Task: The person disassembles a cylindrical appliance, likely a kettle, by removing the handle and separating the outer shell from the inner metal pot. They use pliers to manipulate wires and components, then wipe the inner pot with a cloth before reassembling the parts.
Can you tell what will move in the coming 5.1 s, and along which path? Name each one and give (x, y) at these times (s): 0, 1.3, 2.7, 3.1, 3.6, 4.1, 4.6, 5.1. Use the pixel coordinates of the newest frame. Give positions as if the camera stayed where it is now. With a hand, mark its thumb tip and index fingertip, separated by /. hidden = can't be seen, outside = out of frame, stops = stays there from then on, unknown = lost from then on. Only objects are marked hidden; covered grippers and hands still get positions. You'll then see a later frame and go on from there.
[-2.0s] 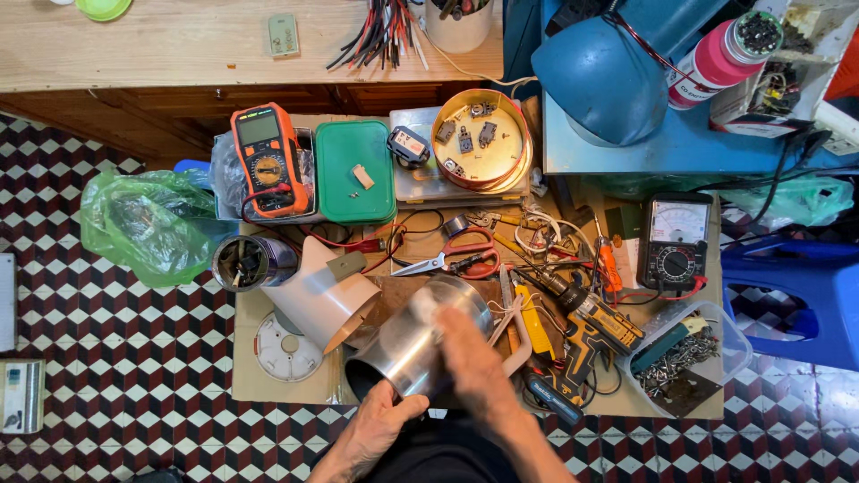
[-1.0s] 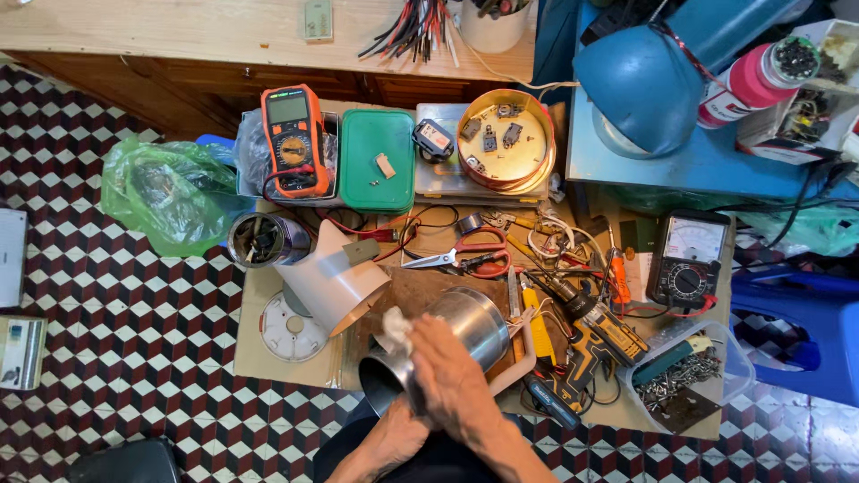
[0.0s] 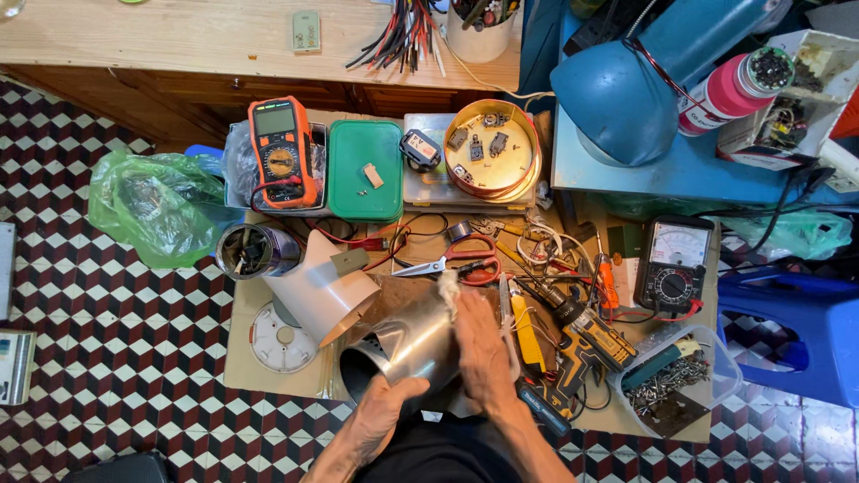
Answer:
stainless steel kettle pot: (407, 347) (421, 366) (419, 345) (438, 350) (432, 364) (433, 345) (417, 352) (429, 347)
small white cloth: (448, 287) (450, 296) (428, 304) (385, 332) (426, 308) (435, 320) (512, 312) (534, 396)
pale pink kettle handle with wires: (510, 357) hidden (494, 364) (491, 386) (489, 386) (486, 387) (484, 387) (453, 387)
left hand: (421, 379)/(433, 365) (417, 383)/(426, 375) (422, 384)/(427, 378) (437, 399)/(442, 394) (448, 418)/(433, 432) (439, 388)/(437, 391) (467, 346)/(466, 346) (514, 416)/(529, 363)
right hand: (452, 332)/(449, 301) (468, 314)/(459, 297) (455, 338)/(446, 311) (426, 373)/(415, 340) (440, 330)/(433, 317) (462, 342)/(458, 322) (530, 327)/(529, 304) (542, 357)/(533, 346)

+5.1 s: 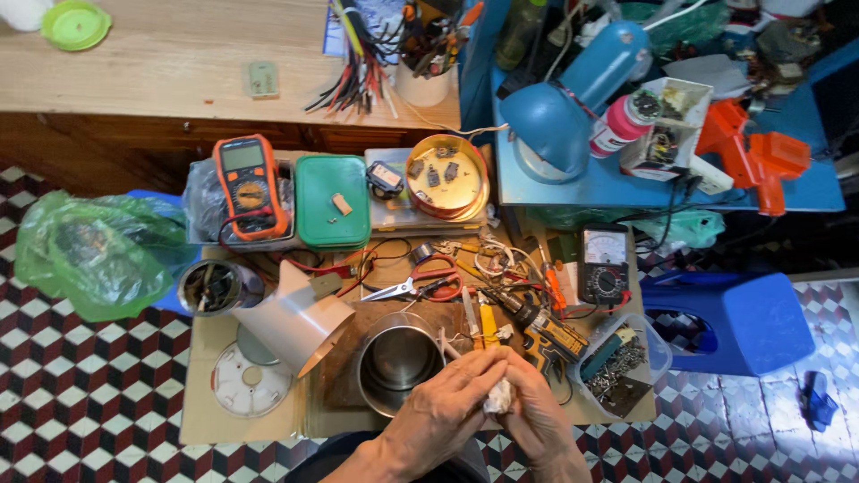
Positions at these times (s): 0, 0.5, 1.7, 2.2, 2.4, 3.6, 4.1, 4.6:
stainless steel kettle pot: (400, 364) (400, 364) (403, 381) (363, 392) (348, 396) (326, 401) (351, 381) (366, 377)
small white cloth: (498, 394) (488, 335) (513, 333) hidden hidden hidden hidden hidden
pale pink kettle handle with wires: (450, 353) (450, 353) (450, 389) (424, 391) (418, 398) (416, 399) (442, 361) (435, 359)
left hand: (483, 413)/(491, 360) (423, 387)/(400, 336) (369, 380)/(383, 337) (311, 411)/(337, 371) (280, 433)/(277, 386) (274, 422)/(276, 416) (303, 402)/(306, 396) (325, 405)/(326, 397)
right hand: (500, 360)/(491, 352) (480, 334)/(479, 318) (516, 312)/(511, 312) (407, 321)/(407, 307) (383, 340)/(381, 333) (421, 364)/(424, 326) (439, 316)/(439, 319) (435, 314)/(436, 309)

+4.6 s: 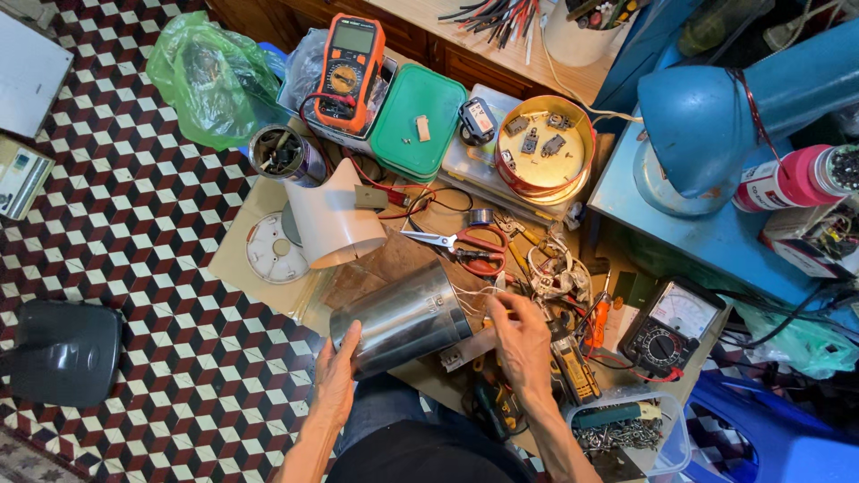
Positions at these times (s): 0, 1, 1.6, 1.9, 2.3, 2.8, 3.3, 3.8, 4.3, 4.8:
stainless steel kettle pot: (399, 321) (436, 304) (431, 309) (433, 306) (433, 303) (426, 309) (421, 313) (419, 320) stops
pale pink kettle handle with wires: (470, 349) (515, 352) (537, 351) (534, 347) (535, 343) (542, 341) (540, 349) (503, 352) (523, 376) (566, 374)
left hand: (352, 326)/(357, 319) (405, 283)/(417, 287) (379, 281)/(402, 287) (369, 290)/(390, 289) (384, 297)/(394, 284) (376, 303)/(371, 285) (456, 335)/(465, 293) (454, 338)/(462, 295) (453, 336)/(461, 294) (507, 356)/(513, 323)
right hand: (492, 302)/(494, 297) (502, 287)/(493, 302) (494, 304)/(492, 315) (495, 304)/(493, 318) (493, 303)/(493, 320) (485, 310)/(484, 318) (507, 334)/(509, 332) (509, 351)/(516, 341) (523, 363)/(524, 363) (540, 396)/(550, 393)

